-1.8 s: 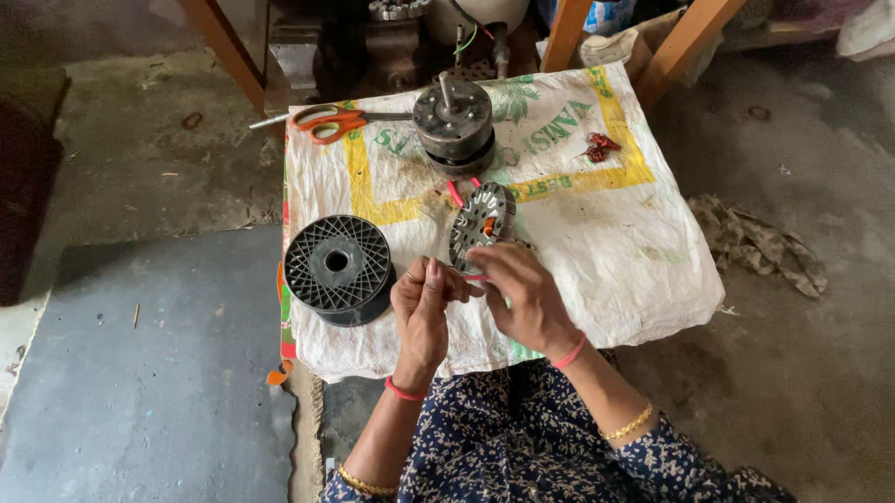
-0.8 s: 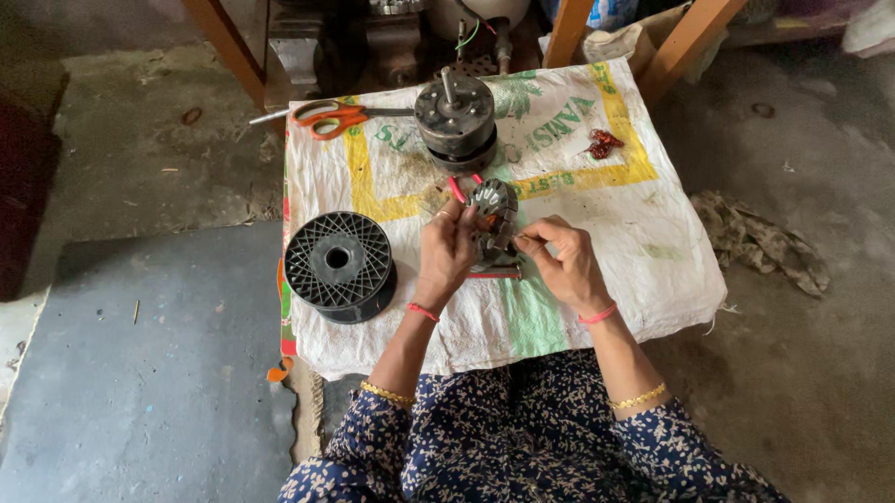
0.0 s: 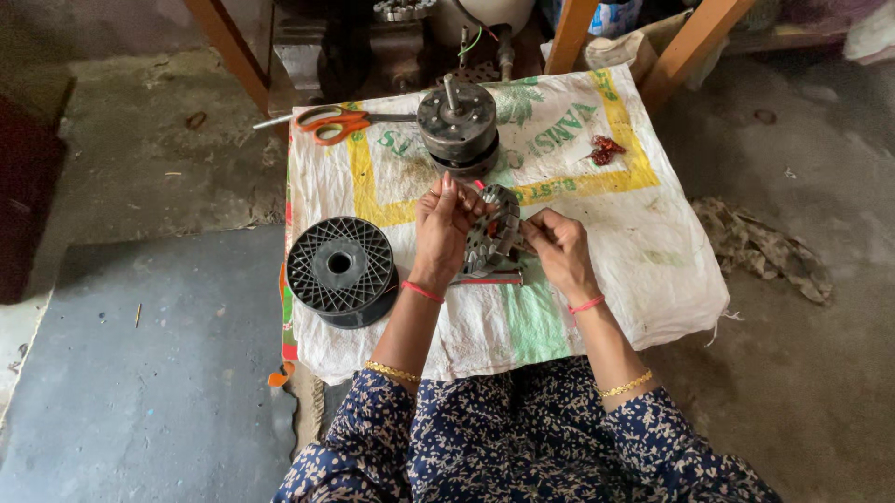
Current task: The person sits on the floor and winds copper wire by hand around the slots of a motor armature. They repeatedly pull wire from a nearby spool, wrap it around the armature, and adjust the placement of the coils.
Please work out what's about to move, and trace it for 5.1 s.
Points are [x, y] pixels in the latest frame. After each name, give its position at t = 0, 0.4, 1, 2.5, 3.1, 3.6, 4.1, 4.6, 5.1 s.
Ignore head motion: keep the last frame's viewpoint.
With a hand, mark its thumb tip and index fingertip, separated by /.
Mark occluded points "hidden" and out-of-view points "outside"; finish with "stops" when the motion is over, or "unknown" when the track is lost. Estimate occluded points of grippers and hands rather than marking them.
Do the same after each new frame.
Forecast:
thin copper wire strand: [482, 210] [445, 232] [467, 274] [516, 242] [448, 253] [448, 266] stops
left hand: [446, 178]/[457, 200] [423, 214]/[430, 236] [457, 274]/[478, 281] [500, 218]/[489, 229] [449, 255]/[438, 264] [441, 275]/[433, 285] stops
right hand: [525, 227]/[523, 234] [525, 231]/[520, 233] [490, 286]/[479, 268] [537, 237]/[538, 237] [520, 227]/[518, 229] [504, 235]/[496, 210] [500, 240]/[485, 216] [520, 227]/[531, 193] [498, 222]/[528, 200]

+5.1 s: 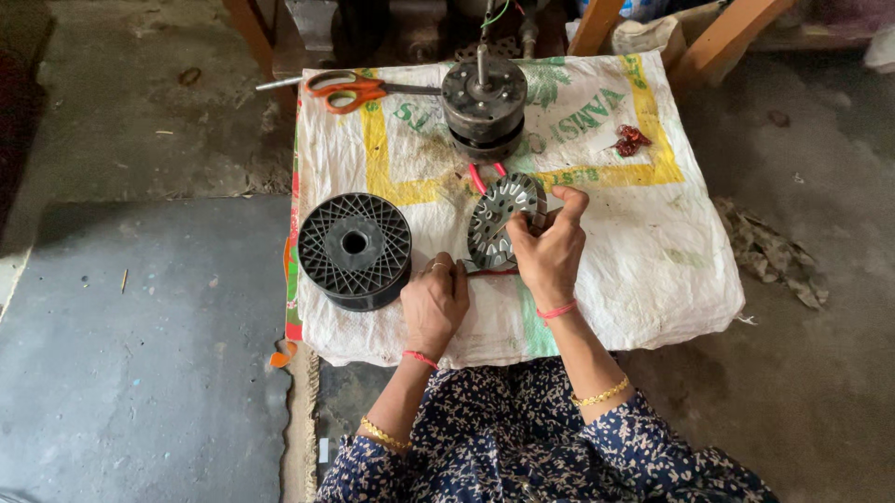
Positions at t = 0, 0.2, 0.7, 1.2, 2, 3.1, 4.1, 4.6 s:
thin copper wire strand: [463, 257] [462, 255] [465, 258] [464, 253] [465, 257] [467, 261] [492, 303] [491, 300]
left hand: [460, 263]/[449, 274] [460, 262]/[450, 274] [461, 262]/[451, 273] [461, 259]/[451, 272] [461, 265]/[452, 275] [467, 266]/[455, 279] [490, 320]/[474, 330] [471, 327]/[464, 325]
right hand: [520, 213]/[554, 192] [518, 210]/[549, 190] [502, 219]/[552, 196] [512, 218]/[545, 199] [511, 205]/[542, 195] [525, 192]/[530, 203] [566, 224]/[567, 202] [510, 282]/[518, 272]

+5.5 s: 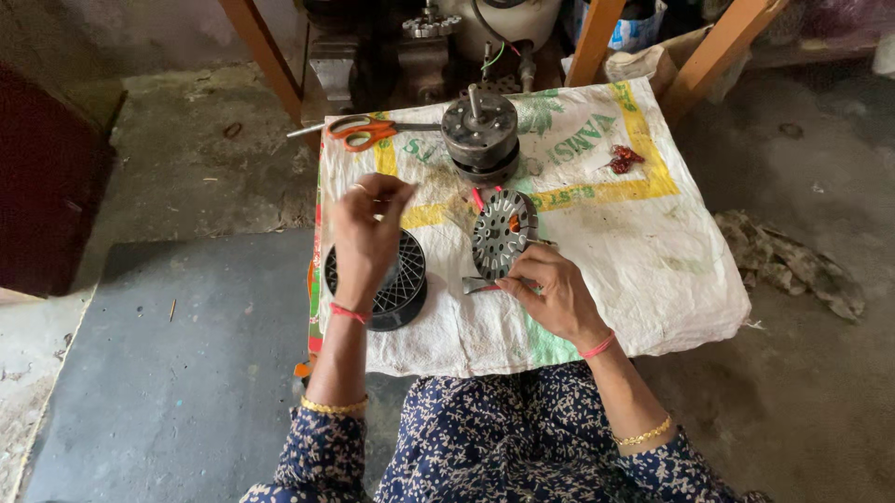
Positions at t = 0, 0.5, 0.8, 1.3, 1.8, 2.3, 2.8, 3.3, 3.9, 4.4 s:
thin copper wire strand: [454, 233] [391, 244] [379, 219] [517, 342] [506, 283] [511, 296] [498, 298] [509, 278] [508, 254] [502, 269]
left hand: [413, 191]/[410, 191] [273, 202]/[267, 214] [253, 143]/[260, 164] [508, 393]/[517, 390] [375, 413]/[428, 360] [405, 381]/[435, 305] [512, 264]/[500, 256] [500, 283]/[506, 278] [501, 245]/[505, 240] [501, 258]/[503, 251]
right hand: [502, 284]/[514, 283] [503, 281]/[515, 283] [503, 282]/[515, 283] [504, 282]/[515, 282] [509, 283]/[515, 279] [513, 295]/[522, 291] [489, 321]/[489, 310] [532, 279]/[520, 245] [515, 268]/[514, 264] [509, 279]/[510, 274]

